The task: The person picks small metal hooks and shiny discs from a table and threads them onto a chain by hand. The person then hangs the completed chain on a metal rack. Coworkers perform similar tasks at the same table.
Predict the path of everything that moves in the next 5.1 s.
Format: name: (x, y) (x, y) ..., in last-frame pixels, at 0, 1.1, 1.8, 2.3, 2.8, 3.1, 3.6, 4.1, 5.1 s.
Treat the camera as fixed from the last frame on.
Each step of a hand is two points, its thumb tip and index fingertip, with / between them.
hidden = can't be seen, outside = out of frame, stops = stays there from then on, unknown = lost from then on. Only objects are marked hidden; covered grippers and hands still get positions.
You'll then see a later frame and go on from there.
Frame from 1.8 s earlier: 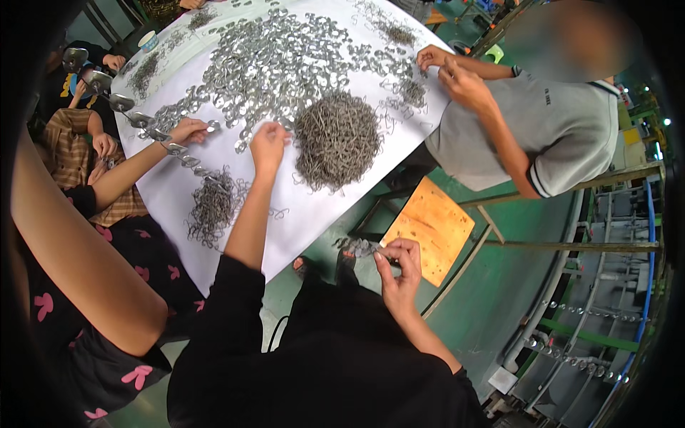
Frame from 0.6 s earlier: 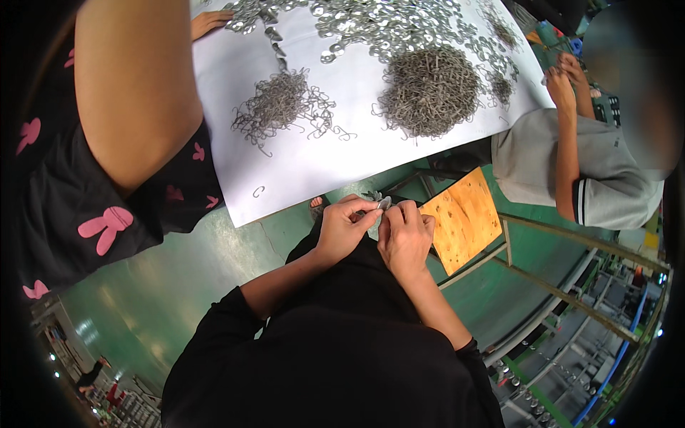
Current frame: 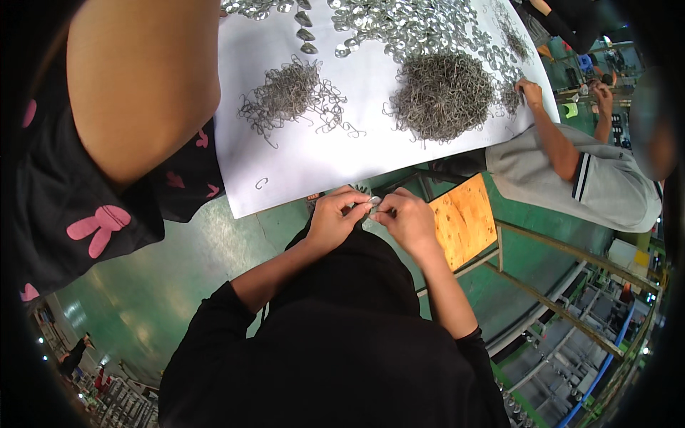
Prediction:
chain of metal hooks and discs: (367, 199) (364, 201) (376, 188) (403, 180) (424, 193) (409, 190) (385, 194) (354, 201) (376, 191)
shiny metal disc: (341, 52) (341, 52) (341, 52) (341, 52) (351, 55) (393, 157) (385, 193) (360, 206) (376, 193)
small metal hook: hidden (344, 123) (387, 185) (417, 188) (428, 202) (411, 198) (387, 197) hidden hidden
small metal hook: hidden hidden hidden hidden hidden hidden hidden (334, 124) (385, 189)
left hand: (366, 207)/(369, 200) (360, 208)/(362, 200) (368, 196)/(366, 190) (367, 112)/(368, 110) (352, 63)/(350, 57) (386, 161)/(394, 149) (378, 201)/(392, 178) (357, 214)/(367, 195) (372, 202)/(378, 184)
right hand: (379, 211)/(385, 208) (349, 124)/(353, 124) (392, 175)/(391, 178) (418, 190)/(421, 190) (427, 206)/(429, 203) (412, 202)/(415, 199) (390, 201)/(395, 197) (347, 127)/(343, 127) (387, 193)/(388, 192)

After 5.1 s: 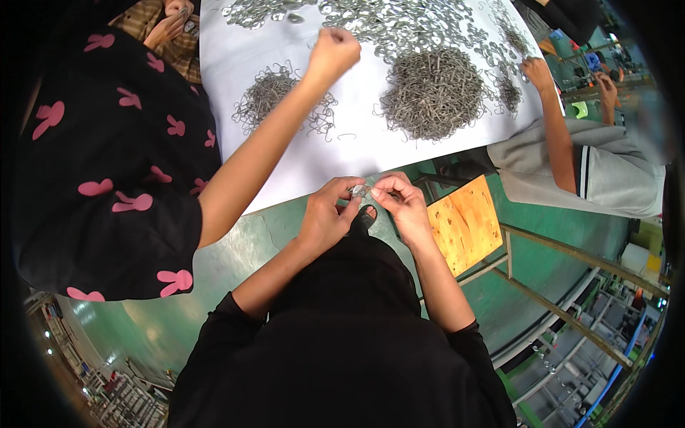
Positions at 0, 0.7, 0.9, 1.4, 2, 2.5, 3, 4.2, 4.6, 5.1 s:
chain of metal hooks and discs: (361, 189) (391, 188) (393, 184) (401, 195) (392, 201) (378, 200) (342, 204) (364, 192) (374, 187) (394, 190)
shiny metal disc: (359, 190) (392, 185) hidden hidden hidden hidden hidden hidden hidden hidden
shiny metal disc: hidden hidden (345, 43) (344, 53) (412, 188) (381, 201) (343, 207) (361, 194) (373, 187) hidden
small metal hook: (370, 187) (397, 189) (406, 192) (409, 204) (398, 203) hidden hidden hidden hidden hidden
small metal hook: hidden hidden hidden hidden hidden hidden (323, 126) (376, 193) (385, 185) (405, 205)
left hand: (357, 200)/(362, 182) (386, 194)/(393, 173) (358, 105)/(359, 101) (343, 63)/(337, 59) (393, 188)/(394, 184) (371, 207)/(373, 197) (348, 218)/(349, 209) (357, 202)/(355, 194) (362, 185)/(364, 177) (348, 56)/(342, 45)
right hand: (372, 191)/(374, 190) (397, 191)/(400, 190) (404, 196)/(409, 195) (409, 205)/(412, 203) (398, 206)/(402, 204) (391, 205)/(393, 200) (330, 129)/(328, 128) (379, 183)/(379, 184) (389, 189)/(392, 187) (405, 211)/(408, 208)

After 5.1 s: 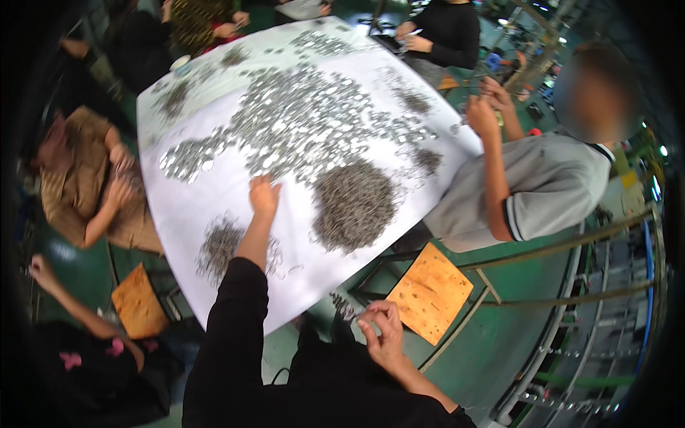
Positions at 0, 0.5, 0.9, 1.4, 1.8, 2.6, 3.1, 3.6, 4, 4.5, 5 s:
chain of metal hooks and discs: (346, 308) (362, 314) (350, 314) (344, 307) (330, 318) (306, 323) (318, 318) (323, 315) (345, 308) (348, 310) (334, 312)
shiny metal disc: hidden (261, 197) (343, 292) (342, 304) (339, 320) (316, 323) (322, 318) hidden hidden hidden hidden
shiny metal disc: hidden hidden hidden hidden hidden hidden hidden hidden (302, 179) (312, 204) (331, 300)
small metal hook: hidden hidden hidden hidden hidden (295, 276) (328, 316) (338, 318) (357, 319) (357, 315) (334, 309)
left hand: (278, 185)/(270, 176) (264, 200)/(261, 199) (336, 297)/(336, 291) (336, 312)/(337, 304) (335, 329)/(333, 321) (316, 333)/(311, 327) (321, 327)/(317, 320) (294, 240)/(292, 230) (306, 186)/(302, 176) (310, 208)/(306, 207) (323, 308)/(323, 303)
right hand: (361, 321)/(362, 318) (365, 324)/(365, 321) (353, 320)/(355, 317) (349, 316)/(353, 312) (323, 284)/(324, 280) (293, 267)/(293, 268) (329, 316)/(331, 316) (341, 321)/(344, 319) (356, 322)/(360, 320) (359, 318)/(360, 316) (335, 313)/(337, 309)

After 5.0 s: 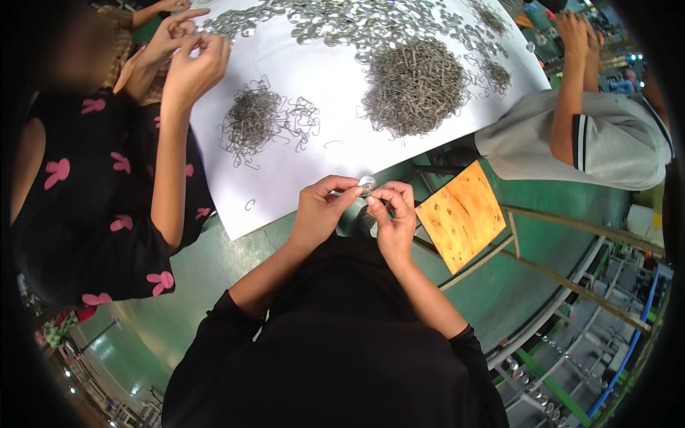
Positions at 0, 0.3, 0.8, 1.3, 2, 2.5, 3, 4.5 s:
chain of metal hooks and discs: (367, 199) (353, 196) (331, 218) (330, 217) (349, 207) (358, 202) (371, 190) (353, 208)
shiny metal disc: (367, 184) (352, 192) (335, 218) (335, 217) (351, 205) (360, 203) hidden hidden
small metal hook: hidden hidden (302, 133) (326, 132) (362, 153) (367, 197) (381, 195) (356, 211)
left hand: (356, 191)/(356, 185) (343, 202)/(343, 194) (330, 227)/(328, 220) (329, 227)/(328, 220) (343, 213)/(342, 207) (351, 211)/(351, 203) (349, 120)/(350, 114) (350, 210)/(358, 193)
right hand: (368, 200)/(372, 196) (363, 200)/(366, 195) (311, 134)/(307, 133) (329, 134)/(327, 128) (362, 150)/(364, 150) (369, 199)/(372, 200) (384, 200)/(388, 198) (358, 216)/(363, 212)

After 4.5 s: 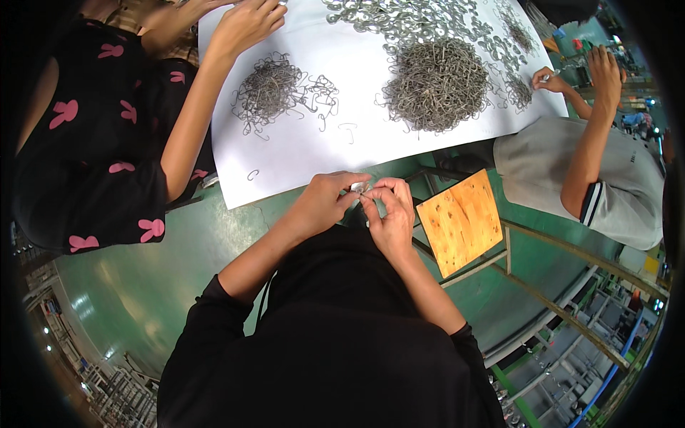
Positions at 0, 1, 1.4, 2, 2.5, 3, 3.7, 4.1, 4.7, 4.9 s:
chain of metal hooks and discs: (360, 192) (327, 204) (322, 195) (356, 184) (382, 181) (390, 198) (377, 175) (353, 180) (327, 197) (317, 194)
shiny metal disc: (358, 187) (328, 204) (319, 193) (354, 185) hidden hidden hidden hidden hidden hidden
shiny metal disc: hidden hidden hidden hidden hidden (367, 30) (376, 162) (354, 176) (338, 205) (337, 202)
small metal hook: hidden (334, 122) (337, 184) (358, 179) (387, 191) (385, 184) (382, 176) hidden hidden hidden
left hand: (357, 193)/(367, 177) (327, 211)/(327, 185) (315, 200)/(314, 172) (349, 199)/(352, 162) (383, 69)/(385, 61) (367, 50)/(369, 40) (366, 169)/(365, 164) (344, 187)/(341, 181) (330, 213)/(327, 207) (328, 212)/(325, 206)
right hand: (364, 200)/(370, 197) (336, 127)/(337, 125) (341, 183)/(340, 185) (358, 183)/(361, 182) (383, 194)/(387, 193) (402, 194)/(404, 193) (381, 179)/(385, 178) (374, 178)/(379, 175) (344, 109)/(347, 107) (352, 108)/(355, 101)

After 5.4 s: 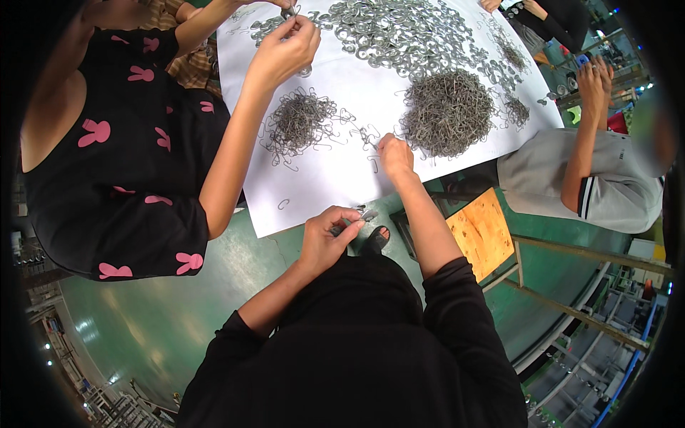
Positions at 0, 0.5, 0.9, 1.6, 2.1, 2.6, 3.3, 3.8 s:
chain of metal hooks and discs: (364, 213) (373, 221) (387, 232) (503, 354) (527, 411) (544, 419) stops
shiny metal disc: (369, 215) (378, 218) (395, 230) hidden hidden hidden hidden hidden
small metal hook: (378, 147) (397, 163) (407, 225) (516, 356) outside hidden hidden hidden
left hand: (360, 225)/(357, 217) (367, 226)/(366, 219) (382, 237)/(383, 229) (452, 252)/(463, 246) (457, 273)/(465, 267) (457, 278)/(464, 271) (463, 272)/(470, 267) (469, 271)/(475, 265)
right hand: (382, 148)/(383, 144) (398, 160)/(396, 161) (407, 231)/(409, 231) (515, 359)/(514, 358) outside unknown

